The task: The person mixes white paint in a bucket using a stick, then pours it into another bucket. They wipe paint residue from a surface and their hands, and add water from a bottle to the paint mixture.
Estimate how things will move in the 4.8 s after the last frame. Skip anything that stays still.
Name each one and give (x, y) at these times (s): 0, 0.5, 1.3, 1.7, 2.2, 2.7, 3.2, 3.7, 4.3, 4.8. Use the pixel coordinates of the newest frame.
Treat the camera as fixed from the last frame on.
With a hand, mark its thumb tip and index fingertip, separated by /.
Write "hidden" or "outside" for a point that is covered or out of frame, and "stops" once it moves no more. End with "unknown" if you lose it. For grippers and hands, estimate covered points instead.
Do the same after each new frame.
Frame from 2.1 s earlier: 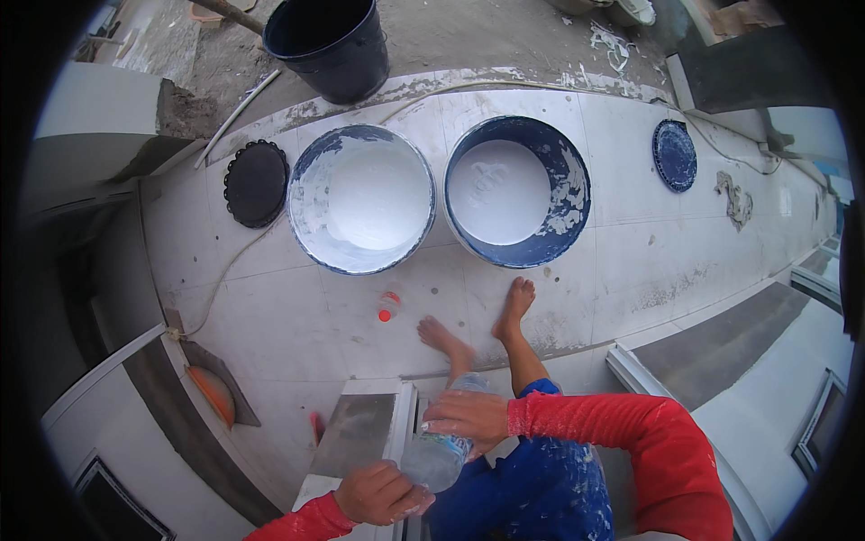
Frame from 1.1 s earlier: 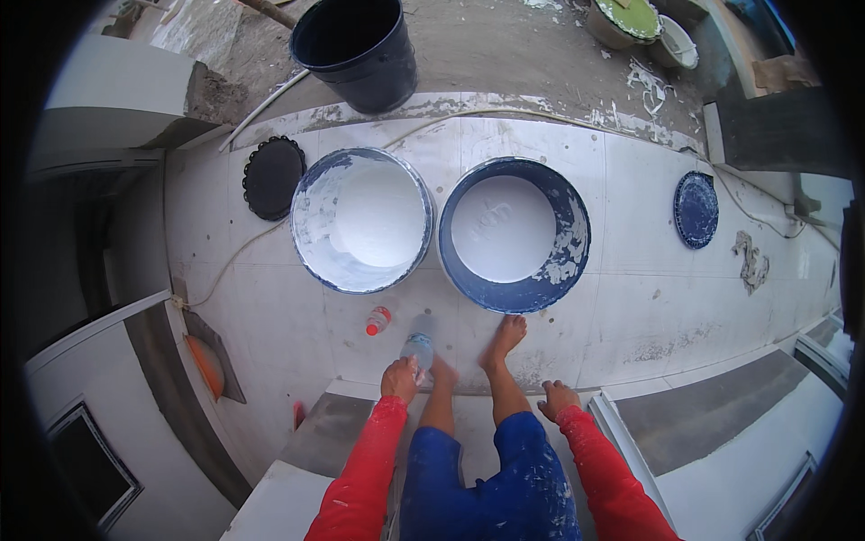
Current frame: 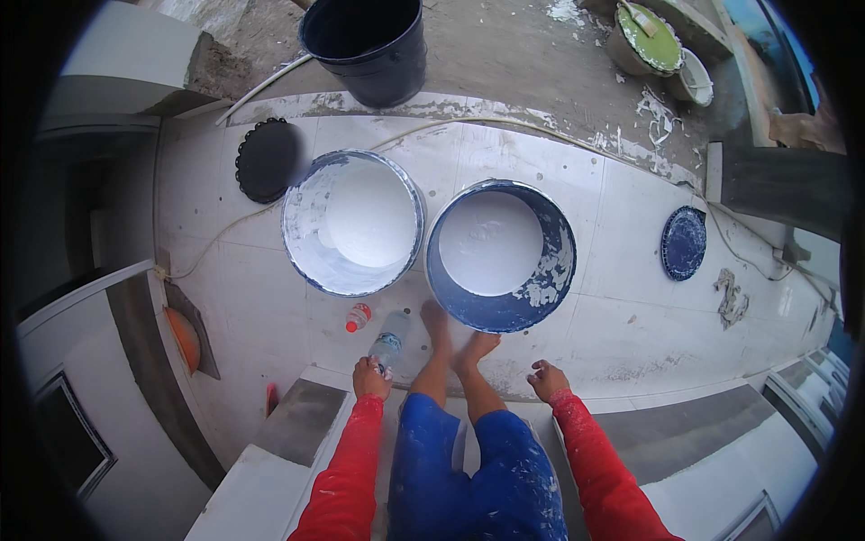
large clear water bottle with blue cap: (389, 342) (390, 336) (390, 336) (390, 336) (389, 347) (403, 392) (465, 416) (496, 379) (495, 373) (471, 388)
left hand: (387, 369)/(375, 357) (426, 315)/(424, 312) (424, 305)/(434, 309) (429, 310)/(437, 311) (391, 367)/(372, 372) (410, 438)/(398, 429) (448, 489)/(454, 459) (493, 443)/(490, 398) (504, 425)/(476, 387) (462, 455)/(453, 425)
right hand: (528, 378)/(535, 367) (587, 258)/(588, 260) (529, 203)/(531, 207) (550, 210)/(554, 216) (587, 312)/(594, 314) (481, 413)/(454, 381) (499, 445)/(451, 413) (511, 413)/(489, 361) (507, 404)/(494, 350) (492, 419)/(461, 376)

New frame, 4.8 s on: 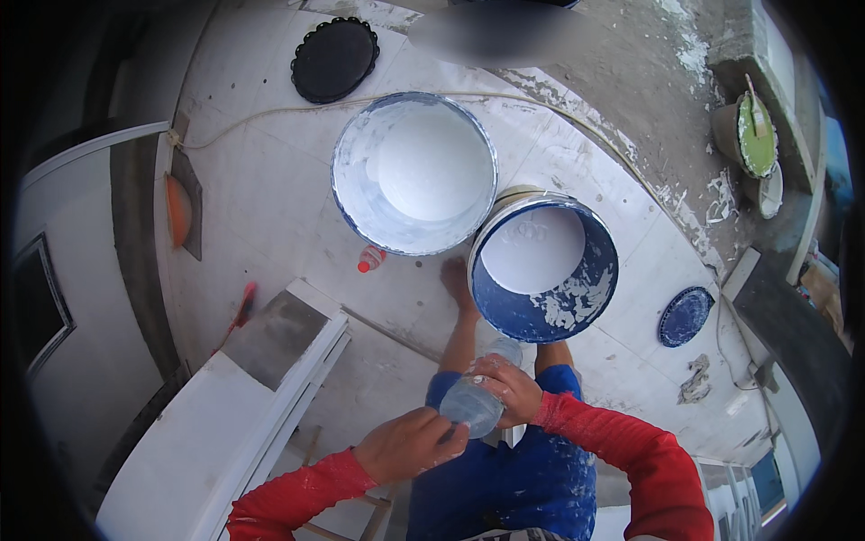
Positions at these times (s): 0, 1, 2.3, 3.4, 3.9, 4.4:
large clear water bottle with blue cap: (480, 391) (409, 301) stops
dark blue paint bucket with yellow label: (543, 265) (550, 267) (534, 290) (562, 377) (556, 317) (531, 283)
left hand: (453, 451)/(458, 425) (407, 323)/(394, 320) (468, 362)/(464, 344) (462, 305)/(479, 300) (482, 369)/(488, 360) (486, 379)/(498, 374)
right hand: (480, 418)/(475, 377) (536, 187)/(553, 190) (479, 316)/(493, 297) outside (518, 536)/(553, 524) (470, 482)/(496, 458)

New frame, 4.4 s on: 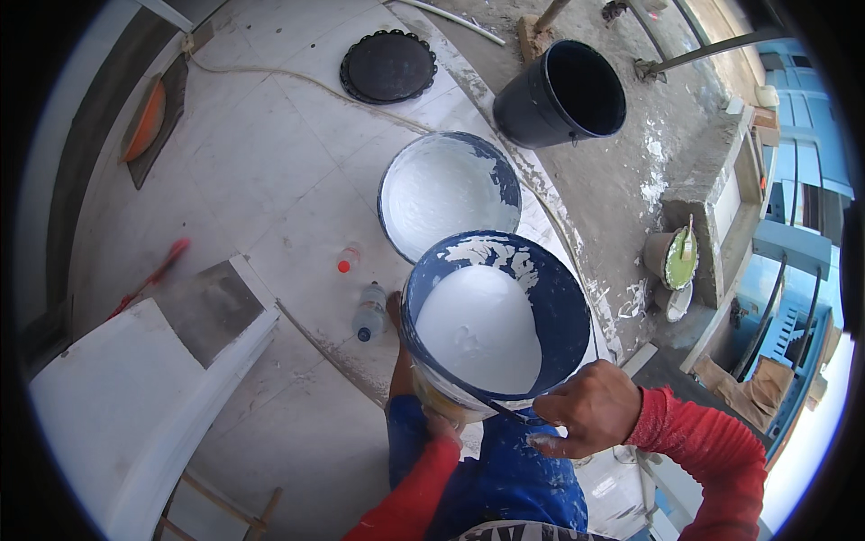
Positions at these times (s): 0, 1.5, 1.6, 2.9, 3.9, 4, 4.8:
left hand: (426, 404)/(431, 402) (449, 426)/(471, 424) (449, 427)/(471, 424) (457, 421)/(472, 420) (465, 408)/(474, 407) (466, 407)/(475, 405) (419, 317)/(413, 314)
right hand: (542, 439)/(563, 413) (518, 381)/(531, 352) (517, 381)/(530, 351) (520, 380)/(529, 354) (517, 390)/(532, 366) (515, 397)/(535, 371) (524, 447)/(513, 423)

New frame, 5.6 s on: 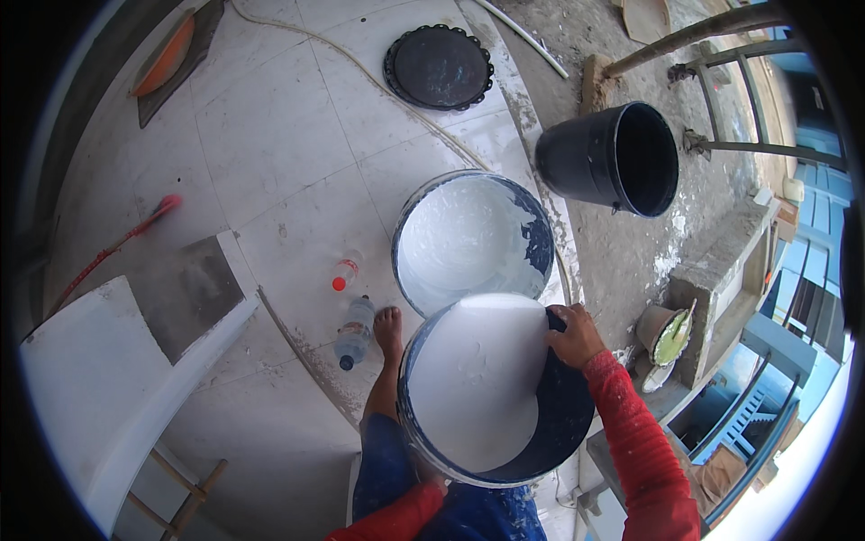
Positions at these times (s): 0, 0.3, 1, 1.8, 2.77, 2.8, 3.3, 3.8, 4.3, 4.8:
dark blue paint bucket with yellow label: (497, 390) (495, 390) (491, 391) (491, 396) (489, 397) (489, 397) (486, 401) (488, 401) (489, 412) (491, 412)
right hand: (547, 333)/(553, 308) (538, 330)/(544, 304) (495, 323)/(497, 294) (498, 311)/(488, 280) (529, 309)/(522, 264) (528, 309)/(521, 264) (524, 317)/(519, 265) (528, 319)/(517, 271) (515, 297)/(498, 268) (494, 265)/(485, 239)

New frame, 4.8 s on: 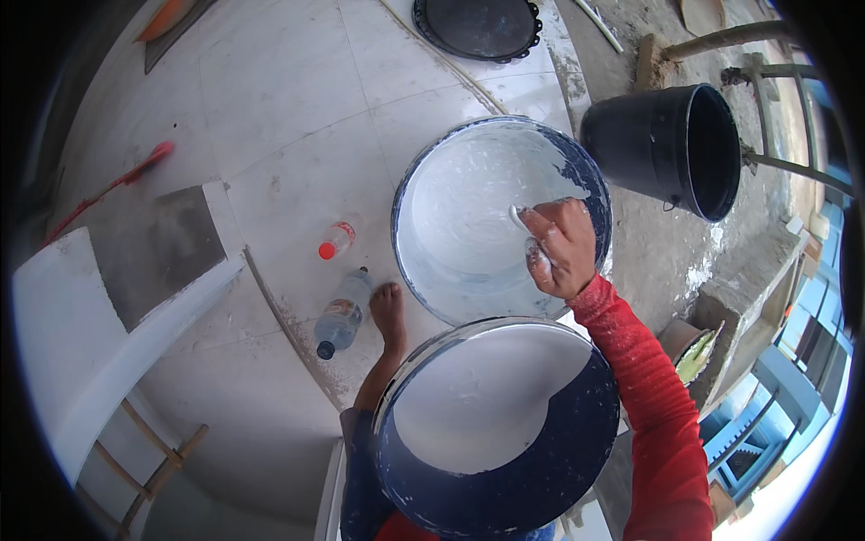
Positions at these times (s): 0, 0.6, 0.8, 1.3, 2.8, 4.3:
dark blue paint bucket with yellow label: (496, 426) (490, 426) (479, 425) (481, 417) (503, 391) (503, 391)
left hand: (403, 290)/(402, 289) (397, 291)/(397, 289) (397, 288)/(397, 288) (393, 288)/(392, 289) (383, 349)/(387, 340) (363, 430)/(357, 420)
right hand: (531, 250)/(525, 214) (622, 328)/(558, 290) (616, 366)/(558, 298) (600, 434)/(571, 353) (606, 309)/(594, 261) (626, 309)/(612, 266)

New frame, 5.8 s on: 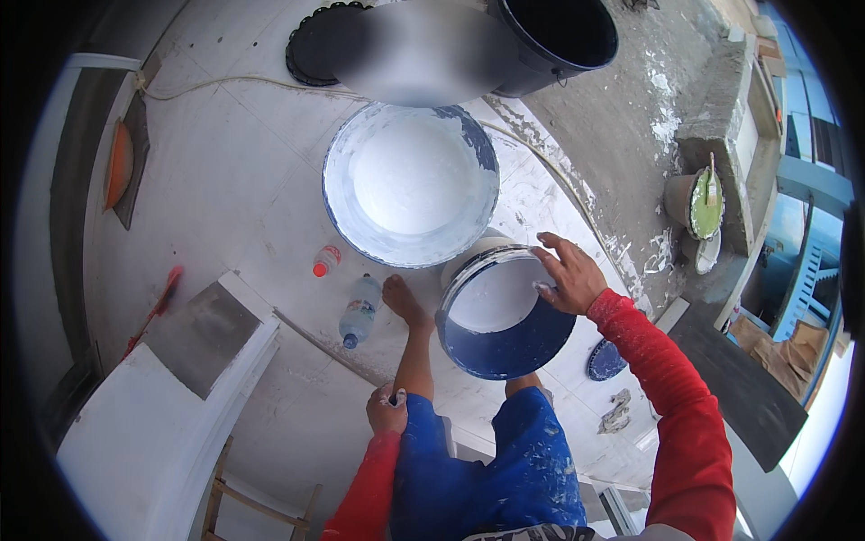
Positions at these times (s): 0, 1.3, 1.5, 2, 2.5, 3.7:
large clear water bottle with blue cap: (359, 311) (359, 311) (359, 311) (359, 311) (359, 311) (410, 458)
left hand: (400, 390)/(390, 386) (446, 323)/(436, 308) (439, 306)/(427, 286) (325, 310)/(321, 295) (349, 346)/(355, 321) (436, 505)/(441, 490)
right hand: (544, 286)/(542, 252) (398, 506)/(415, 502) (382, 505)/(402, 503) (363, 489)/(375, 490) (362, 469)/(372, 453) (415, 475)/(454, 451)

